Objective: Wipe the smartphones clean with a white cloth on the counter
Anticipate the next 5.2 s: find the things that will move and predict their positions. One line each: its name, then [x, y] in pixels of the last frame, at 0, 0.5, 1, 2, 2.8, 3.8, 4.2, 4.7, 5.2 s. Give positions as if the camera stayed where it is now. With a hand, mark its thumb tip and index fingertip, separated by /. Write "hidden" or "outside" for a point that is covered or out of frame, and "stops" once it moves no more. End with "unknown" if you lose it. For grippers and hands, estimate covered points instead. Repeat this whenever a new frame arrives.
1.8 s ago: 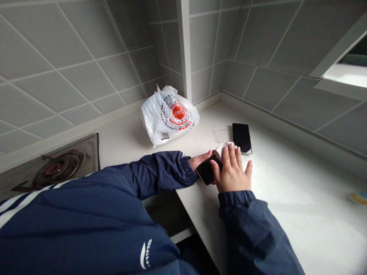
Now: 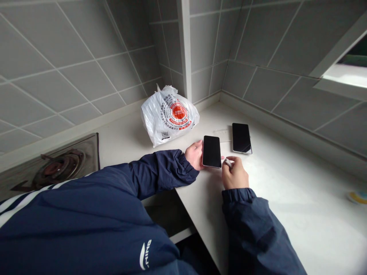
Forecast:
small black-screen smartphone: [212, 151] [212, 151] [218, 143] [221, 139] stops
large white-backed smartphone: [241, 138] [241, 138] [241, 138] [241, 138] [241, 138] [242, 138] [243, 138] [241, 142] [209, 148]
white cloth: [228, 162] [221, 175] [223, 164] [233, 156] [236, 158] [245, 152] [248, 150] [248, 162] [222, 168]
left hand: [202, 141]/[216, 140] [202, 141]/[217, 141] [205, 144]/[218, 149] [212, 151]/[223, 157] [213, 151]/[224, 156] [211, 147]/[224, 151] [210, 148]/[223, 151] [214, 150]/[225, 149] [202, 138]/[222, 140]
right hand: [223, 163]/[224, 160] [216, 161]/[213, 168] [222, 150]/[222, 157] [225, 152]/[227, 153] [231, 151]/[231, 154] [235, 151]/[259, 143] [237, 148]/[257, 142] [236, 154]/[254, 151] [209, 164]/[221, 156]

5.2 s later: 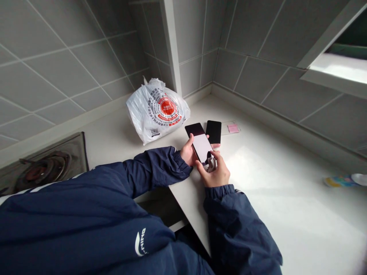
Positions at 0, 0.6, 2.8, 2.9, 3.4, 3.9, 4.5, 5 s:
large white-backed smartphone: [200, 143] [202, 145] [216, 151] [215, 151] [216, 152] [215, 153] stops
white cloth: [211, 163] [224, 162] [227, 150] [227, 151] [226, 151] [222, 145] [226, 138] [226, 139]
left hand: [191, 134]/[211, 135] [199, 134]/[218, 141] [208, 137]/[229, 145] stops
right hand: [198, 160]/[210, 151] [230, 160]/[229, 153] [217, 163]/[214, 156] [219, 163]/[215, 156] [229, 156]/[221, 146] [224, 147]/[221, 137] [213, 152]/[221, 135] [208, 153]/[217, 134]

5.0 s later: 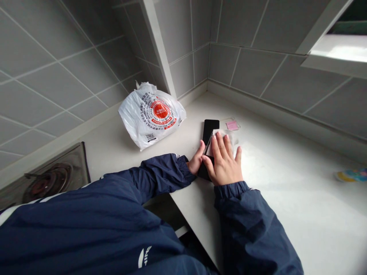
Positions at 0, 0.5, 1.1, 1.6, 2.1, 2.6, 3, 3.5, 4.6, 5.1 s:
large white-backed smartphone: [209, 157] [214, 154] [210, 146] [209, 144] [214, 147] [210, 146] [207, 145] [200, 132] [205, 136] [204, 137]
white cloth: [221, 141] [219, 144] [213, 150] [220, 146] [223, 147] [215, 152] [219, 146] [210, 134] [210, 143] [210, 143]
left hand: [202, 141]/[220, 138] [202, 142]/[222, 143] [200, 138]/[223, 144] [200, 137]/[224, 141] [206, 140]/[229, 148] [203, 139]/[227, 145] [199, 138]/[221, 142] [191, 129]/[213, 132] [196, 135]/[212, 138] [194, 136]/[212, 138]
right hand: [203, 157]/[212, 136] [206, 164]/[209, 148] [199, 171]/[198, 158] [205, 166]/[206, 151] [205, 166]/[207, 151] [198, 173]/[197, 158] [201, 166]/[206, 149] [189, 151]/[195, 136] [188, 159]/[194, 143] [191, 159]/[193, 145]

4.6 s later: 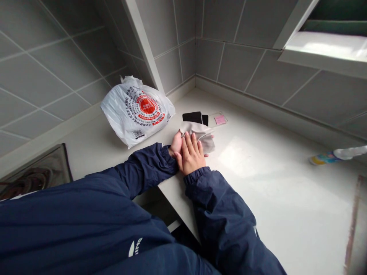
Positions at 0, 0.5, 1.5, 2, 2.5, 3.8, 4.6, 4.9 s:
large white-backed smartphone: [193, 129] [192, 130] [201, 133] [202, 133] [200, 130] [202, 141] [198, 131] [193, 130]
white cloth: [198, 135] [198, 135] [213, 129] [206, 129] [204, 127] [213, 114] [201, 130] [197, 135]
left hand: [184, 128]/[200, 131] [183, 130]/[200, 132] [194, 133]/[208, 129] [192, 131]/[206, 128] [189, 130]/[203, 125] [195, 135]/[211, 135] [183, 126]/[205, 133] [179, 125]/[201, 132]
right hand: [177, 153]/[182, 137] [180, 153]/[182, 139] [188, 146]/[203, 128] [185, 148]/[193, 131] [181, 148]/[189, 130] [197, 138]/[209, 117] [180, 152]/[185, 135] [183, 151]/[184, 137]

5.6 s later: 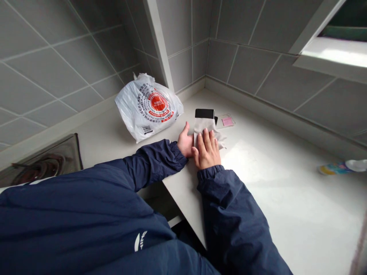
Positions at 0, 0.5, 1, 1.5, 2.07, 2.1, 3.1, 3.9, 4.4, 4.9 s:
large white-backed smartphone: [204, 128] [201, 129] [200, 129] [203, 128] [203, 130] [203, 130] [205, 132] [211, 130] [207, 143] [206, 145]
white cloth: [209, 135] [204, 134] [204, 133] [206, 132] [209, 135] [208, 135] [214, 128] [212, 129] [227, 127] [225, 129]
left hand: [189, 124]/[211, 127] [187, 123]/[208, 131] [186, 123]/[208, 129] [189, 124]/[212, 130] [190, 124]/[211, 129] [190, 124]/[211, 129] [198, 129]/[219, 132] [195, 127]/[215, 133] [198, 131]/[215, 128] [197, 131]/[214, 131]
right hand: [194, 149]/[199, 134] [188, 152]/[191, 138] [190, 151]/[194, 137] [191, 151]/[194, 138] [192, 149]/[196, 135] [191, 150]/[196, 136] [195, 147]/[205, 131] [189, 150]/[196, 133] [203, 143]/[212, 125] [205, 140]/[217, 122]

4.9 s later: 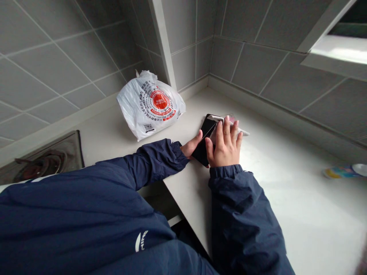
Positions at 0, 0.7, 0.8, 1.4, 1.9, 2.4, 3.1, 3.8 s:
large white-backed smartphone: [208, 145] [209, 129] [209, 127] [215, 128] [204, 130] [205, 134] [206, 130] hidden
white cloth: [228, 128] [210, 132] [211, 131] [212, 147] [199, 158] [228, 137] [210, 134] [205, 141]
left hand: [200, 130]/[216, 131] [194, 124]/[217, 132] [196, 124]/[215, 130] [202, 127]/[215, 127] [192, 122]/[212, 122] [191, 121]/[216, 128] [190, 122]/[212, 129] unknown
right hand: [208, 140]/[220, 121] [197, 148]/[198, 136] [203, 147]/[204, 134] [227, 136]/[230, 133] [204, 142]/[206, 147] [241, 137]/[231, 131] [186, 151]/[198, 134] [183, 164]/[190, 143]

